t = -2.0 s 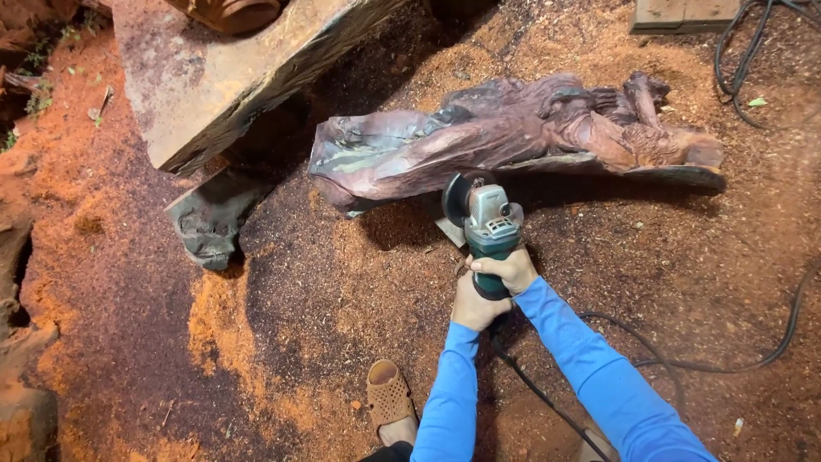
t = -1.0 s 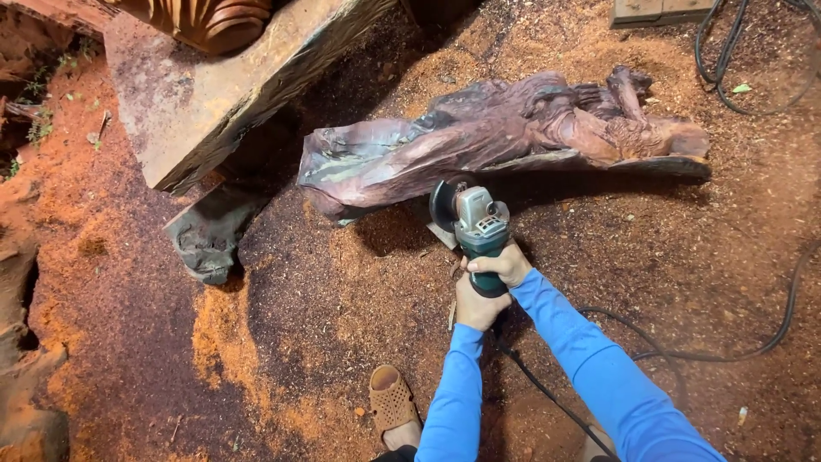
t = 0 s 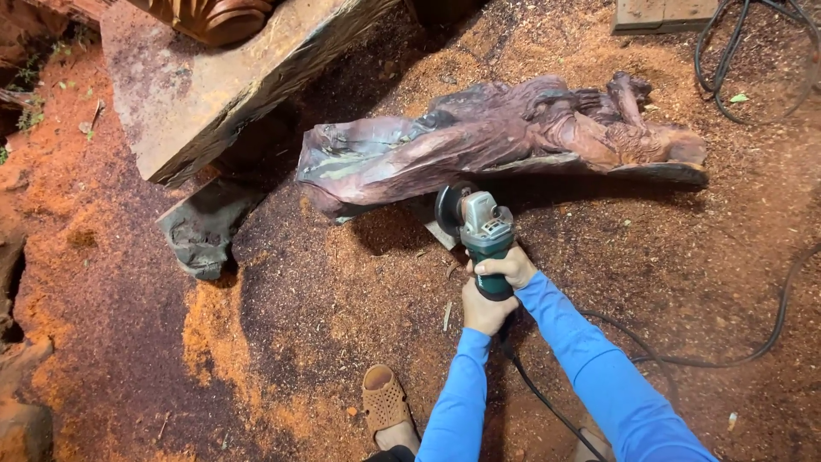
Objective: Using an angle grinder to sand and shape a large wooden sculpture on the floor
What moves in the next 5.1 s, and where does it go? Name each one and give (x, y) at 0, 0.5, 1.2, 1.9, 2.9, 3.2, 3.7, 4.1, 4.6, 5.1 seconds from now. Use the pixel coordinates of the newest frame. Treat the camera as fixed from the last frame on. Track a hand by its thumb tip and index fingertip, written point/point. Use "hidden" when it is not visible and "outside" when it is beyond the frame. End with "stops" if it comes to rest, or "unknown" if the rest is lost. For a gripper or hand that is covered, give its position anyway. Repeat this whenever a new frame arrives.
teal and silver angle grinder: (486, 235) (492, 233) (457, 233) (430, 241) (400, 249) (548, 194) (714, 187) (429, 220) (341, 224) (319, 181)
left hand: (521, 293)/(496, 275) (523, 293)/(497, 274) (494, 291)/(469, 272) (461, 309)/(446, 285) (451, 308)/(430, 285) (450, 280)/(443, 256) (376, 214)/(373, 224) (482, 261)/(433, 225) (377, 290)/(377, 264) (345, 220)/(354, 209)
right hand: (471, 274)/(466, 256) (474, 270)/(470, 253) (446, 274)/(445, 256) (401, 282)/(402, 266) (391, 293)/(392, 264) (526, 243)/(516, 206) (638, 239)/(631, 201) (409, 275)/(431, 246) (318, 265)/(353, 254) (303, 213)/(327, 211)

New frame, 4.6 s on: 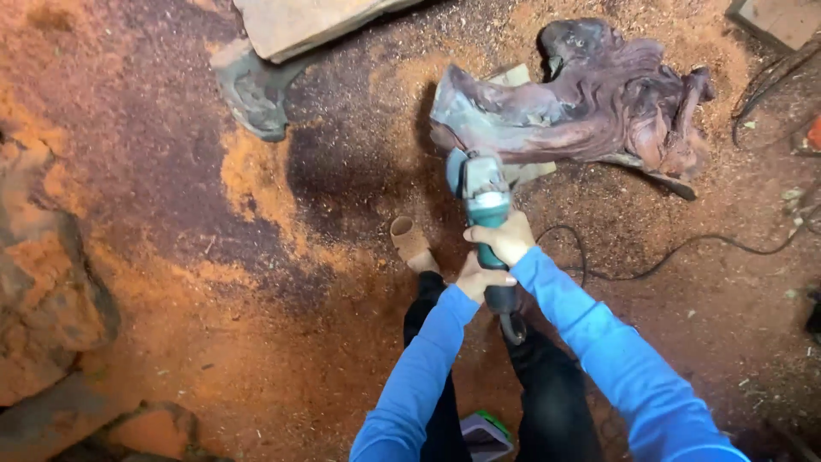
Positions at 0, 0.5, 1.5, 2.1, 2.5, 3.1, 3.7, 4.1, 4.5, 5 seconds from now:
teal and silver angle grinder: (486, 205) (481, 165) (479, 159) (465, 152) (474, 153) (484, 160) (601, 303) (588, 360) (598, 397) (488, 265)
left hand: (527, 285)/(515, 254) (522, 239)/(513, 212) (521, 236)/(513, 218) (499, 233)/(494, 215) (505, 231)/(502, 220) (517, 241)/(510, 226) (583, 381)/(571, 339) (577, 433)/(563, 385) outside/(557, 401) (486, 356)/(479, 333)
right hand: (465, 235)/(481, 223) (463, 192)/(475, 188) (463, 188)/(467, 190) (446, 176)/(451, 181) (446, 177)/(454, 185) (460, 185)/(466, 190) (554, 318)/(567, 296) (539, 373)/(554, 351) (560, 415)/(571, 397) (457, 282)/(468, 287)

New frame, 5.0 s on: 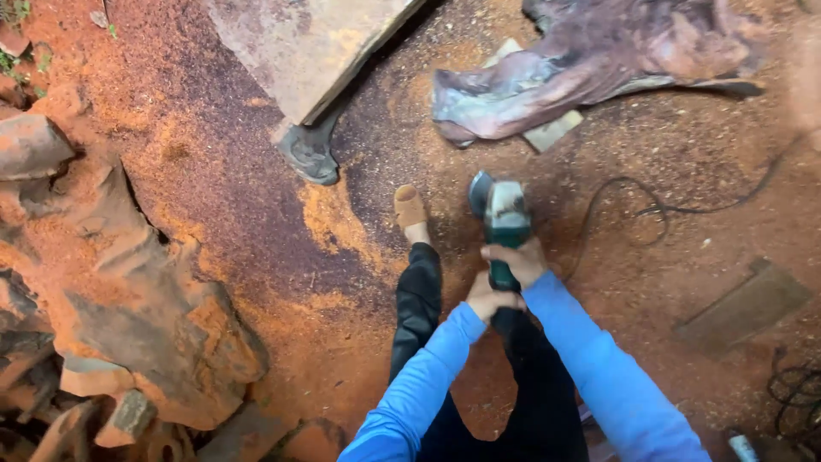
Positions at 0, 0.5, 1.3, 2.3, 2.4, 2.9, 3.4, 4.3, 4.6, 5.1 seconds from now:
teal and silver angle grinder: (507, 223) (425, 141) (445, 129) (446, 140) (452, 141) (467, 144) (482, 140) (472, 149) (483, 143) (485, 144)
left hand: (528, 305)/(519, 287) (436, 212)/(438, 198) (462, 196)/(460, 189) (465, 201)/(463, 182) (469, 201)/(467, 182) (484, 200)/(476, 182) (491, 198)/(483, 180) (484, 201)/(477, 186) (492, 199)/(484, 186) (502, 198)/(488, 181)
right hand: (481, 245)/(495, 248) (402, 157)/(411, 162) (420, 145)/(427, 151) (424, 160)/(441, 158) (430, 161)/(445, 157) (449, 173)/(452, 168) (453, 174)/(463, 161) (448, 182)/(457, 169) (456, 176)/(467, 161) (463, 179)/(469, 168)

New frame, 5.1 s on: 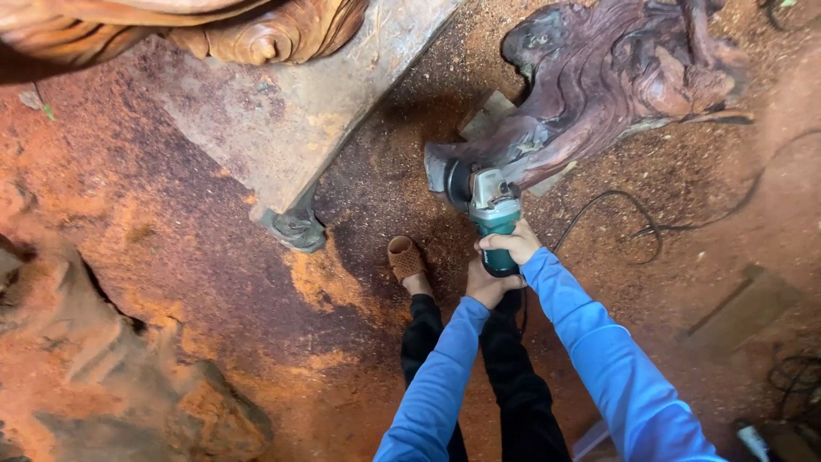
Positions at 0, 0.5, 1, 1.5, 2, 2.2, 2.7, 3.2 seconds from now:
teal and silver angle grinder: (495, 216) (537, 237) (520, 200) (521, 193) (522, 194) (517, 193) (526, 191) (537, 185)
left hand: (525, 277)/(505, 256) (594, 307)/(577, 282) (588, 245)/(561, 225) (602, 227)/(576, 215) (607, 222)/(581, 209) (598, 224)/(566, 212) (607, 221)/(580, 208) (610, 223)/(591, 204)
right hand: (475, 252)/(479, 237) (526, 274)/(544, 242) (517, 232)/(524, 202) (526, 224)/(532, 205) (524, 225)/(531, 210) (520, 225)/(527, 208) (531, 221)/(537, 205) (540, 215)/(541, 205)

